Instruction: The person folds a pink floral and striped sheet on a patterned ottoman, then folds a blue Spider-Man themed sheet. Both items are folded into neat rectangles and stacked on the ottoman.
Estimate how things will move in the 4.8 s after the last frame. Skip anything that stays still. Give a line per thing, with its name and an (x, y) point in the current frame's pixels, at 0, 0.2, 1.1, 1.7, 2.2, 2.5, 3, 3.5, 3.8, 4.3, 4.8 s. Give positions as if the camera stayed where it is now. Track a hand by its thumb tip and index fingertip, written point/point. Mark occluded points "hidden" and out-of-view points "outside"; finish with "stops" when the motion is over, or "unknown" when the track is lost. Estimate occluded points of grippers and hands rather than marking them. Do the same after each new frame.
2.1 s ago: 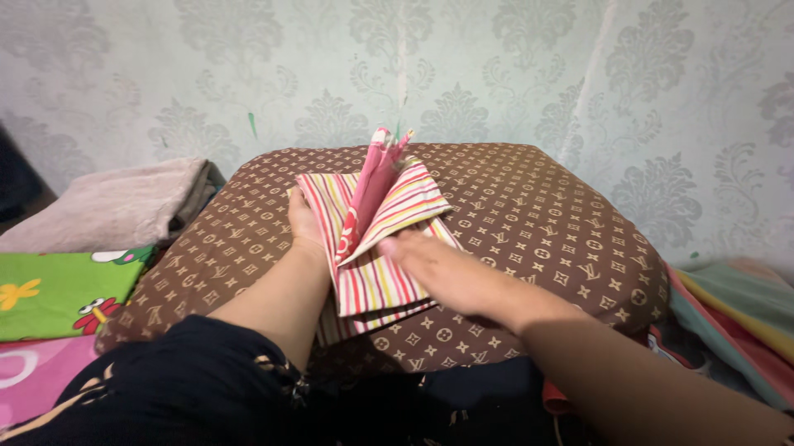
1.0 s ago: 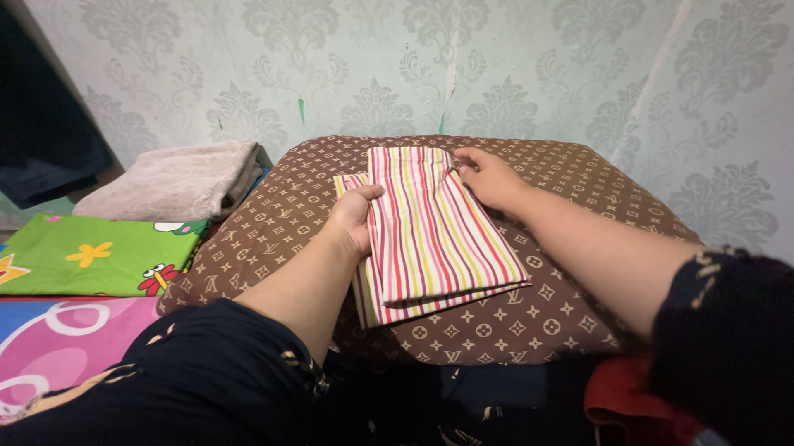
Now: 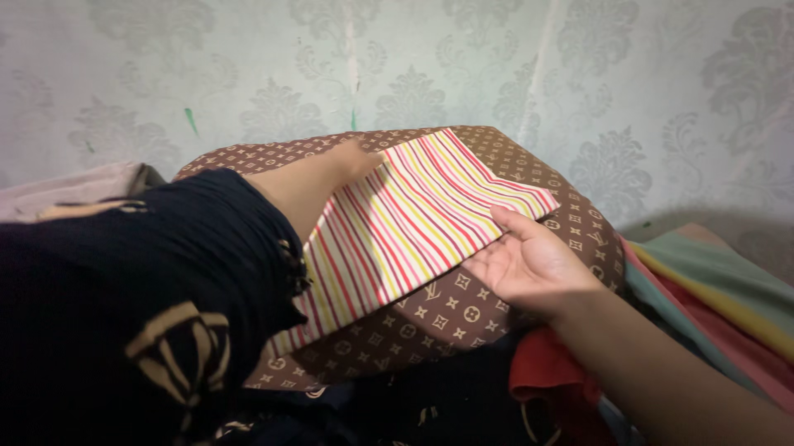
pink, yellow and white striped sheet: (403, 229) (406, 235) (346, 3) (362, 212) (354, 210) (353, 208) (343, 217) (350, 217) (348, 214) (346, 225) (344, 219)
left hand: (383, 158)/(356, 145) (379, 179)/(353, 169) outside (288, 183)/(299, 165) (350, 220)/(322, 200) (341, 239)/(311, 214) (321, 300)/(306, 251) (312, 311)/(314, 268) (289, 300)/(301, 276) (256, 276)/(286, 269) (326, 229)/(303, 202)
right hand: (490, 203)/(459, 205) (464, 228)/(425, 236) outside (392, 150)/(378, 142) (368, 206)/(369, 190) (391, 207)/(391, 188) (454, 248)/(445, 233) (478, 235)/(473, 233) (479, 238)/(472, 234) (471, 253)/(464, 255) (292, 181)/(289, 173)

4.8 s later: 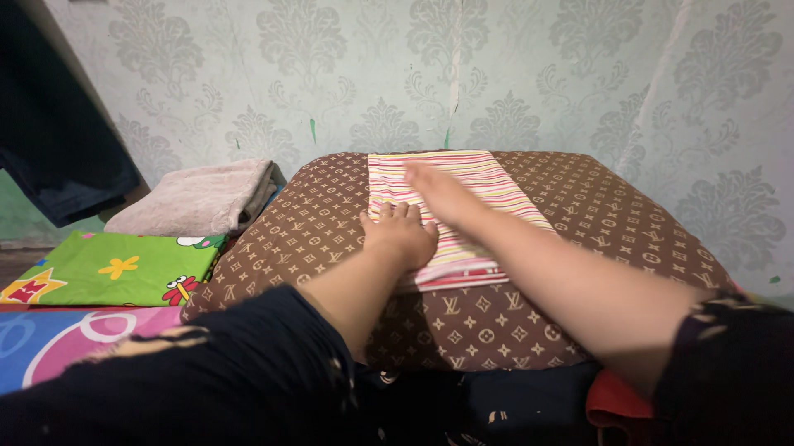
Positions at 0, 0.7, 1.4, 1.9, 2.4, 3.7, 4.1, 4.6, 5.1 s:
pink, yellow and white striped sheet: (447, 217) (453, 218) (457, 219) (457, 228) (461, 225) (458, 221) (459, 221) (459, 222) (463, 244)
left hand: (431, 223)/(412, 196) (433, 226)/(415, 205) (434, 225)/(415, 204) (432, 225)/(405, 202) (433, 225)/(404, 203) (387, 232)/(408, 219) (375, 244)/(397, 220) (400, 237)/(422, 222) (364, 245)/(376, 236)
right hand: (410, 175)/(405, 170) (470, 220)/(473, 204) (507, 217)/(516, 206) (418, 202)/(418, 189) (452, 175)/(459, 167) (514, 215)/(501, 203) (561, 232)/(531, 214) (532, 230)/(507, 209) (566, 274)/(537, 256)

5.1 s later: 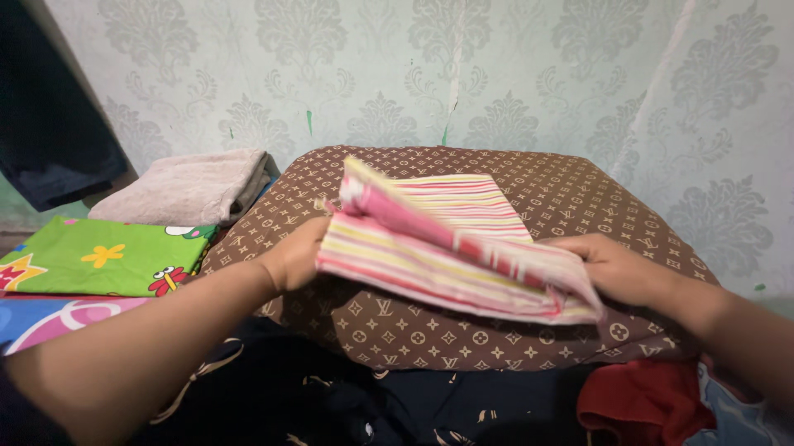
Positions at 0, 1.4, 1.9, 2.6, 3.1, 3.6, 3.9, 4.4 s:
pink, yellow and white striped sheet: (453, 242) (430, 218) (428, 223) (427, 224) (429, 226) (426, 227) (423, 229) (417, 230)
left hand: (354, 242)/(366, 233) (354, 169)/(353, 178) (370, 184)/(361, 165) (413, 210)/(397, 188) (403, 212)/(392, 190) (390, 205)/(375, 190) (377, 202)/(366, 191) (362, 205)/(338, 188)
right hand: (553, 272)/(526, 254) (477, 171)/(479, 179) (482, 182)/(482, 177) (397, 168)/(387, 159) (408, 204)/(409, 196) (432, 204)/(441, 186) (442, 200)/(454, 184) (452, 201)/(466, 184)

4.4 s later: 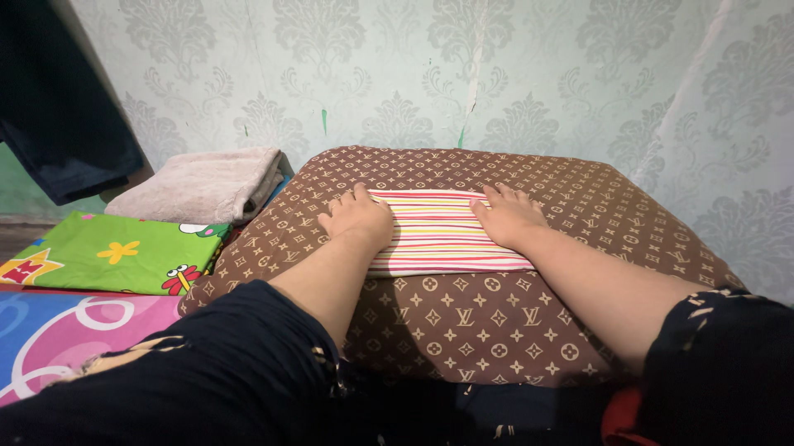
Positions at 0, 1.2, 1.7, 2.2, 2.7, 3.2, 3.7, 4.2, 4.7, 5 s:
pink, yellow and white striped sheet: (437, 230) (452, 178) (449, 220) (448, 223) (463, 222) (466, 216) (442, 223) stops
left hand: (380, 203)/(356, 184) (370, 195)/(374, 176) (369, 251)/(372, 233) (364, 261)/(366, 259) (433, 208)/(410, 184) (416, 219)/(402, 192) (403, 210)/(392, 192) (404, 211)/(388, 190) (400, 217)/(380, 192) (390, 224)/(368, 196)
right hand: (475, 202)/(489, 185) (552, 178)/(545, 173) (543, 253)/(542, 240) (548, 254)/(555, 247) (557, 261)/(559, 252) (391, 177)/(385, 164) (434, 210)/(437, 193) (468, 202)/(475, 187) (487, 207)/(505, 189) (489, 215)/(512, 194)

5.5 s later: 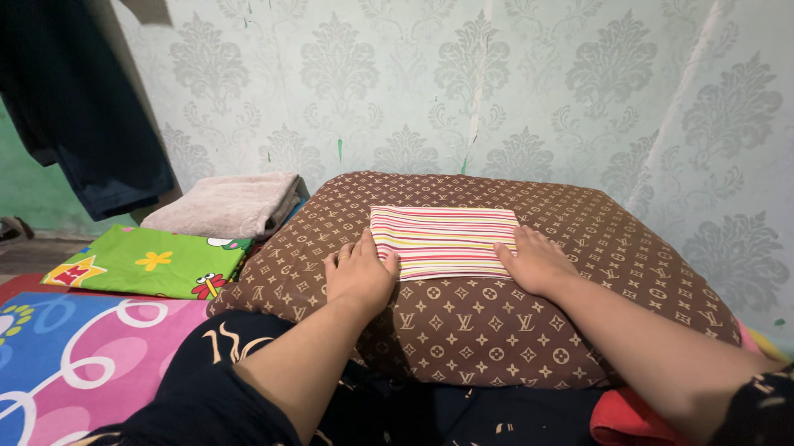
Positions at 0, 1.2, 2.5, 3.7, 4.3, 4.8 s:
pink, yellow and white striped sheet: (445, 242) (437, 243) (128, 256) (170, 263) stops
left hand: (392, 254)/(363, 228) (377, 240)/(379, 250) (68, 273)/(41, 281) (386, 259)/(371, 235) (382, 257)/(369, 231) (381, 257)/(365, 233)
right hand: (499, 244)/(520, 223) (510, 226)/(497, 233) (212, 246)/(227, 254) (651, 308)/(666, 291) outside outside

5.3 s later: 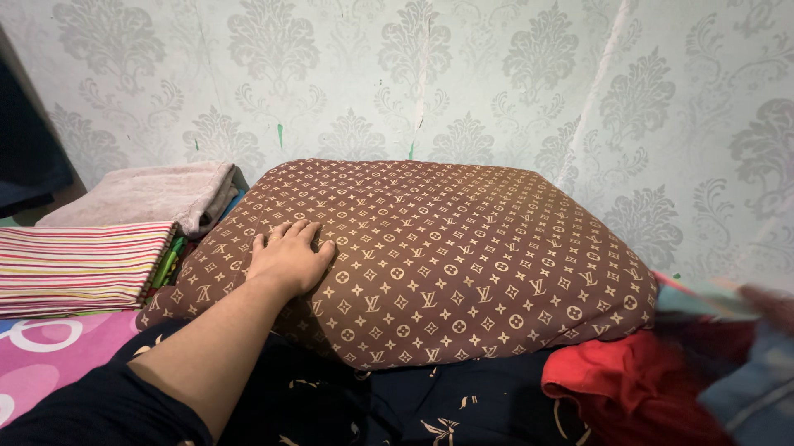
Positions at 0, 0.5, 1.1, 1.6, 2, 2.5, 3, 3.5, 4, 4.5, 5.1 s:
blue Spider-Man sheet: (751, 384) (661, 192) (294, 214) (308, 248) (312, 246) (373, 145) (336, 197) (401, 215) (444, 200) (423, 104) (484, 9)
left hand: (329, 244)/(313, 222) (333, 242)/(309, 218) (252, 210)/(311, 218) (318, 188)/(363, 191) (317, 189)/(355, 185) (230, 147)/(250, 149) (135, 151)/(148, 150) (256, 228)/(243, 266) (232, 231)/(240, 246) unknown
right hand: (704, 327)/(714, 315) (750, 44)/(699, 30) (456, 136)/(450, 123) (324, 230)/(335, 163) (347, 202)/(341, 170) (504, 108)/(509, 92) (500, 188)/(502, 189) (551, 108)/(551, 119) (677, 22)/(659, 40) (621, 95)/(605, 107) (739, 8)/(698, 24)

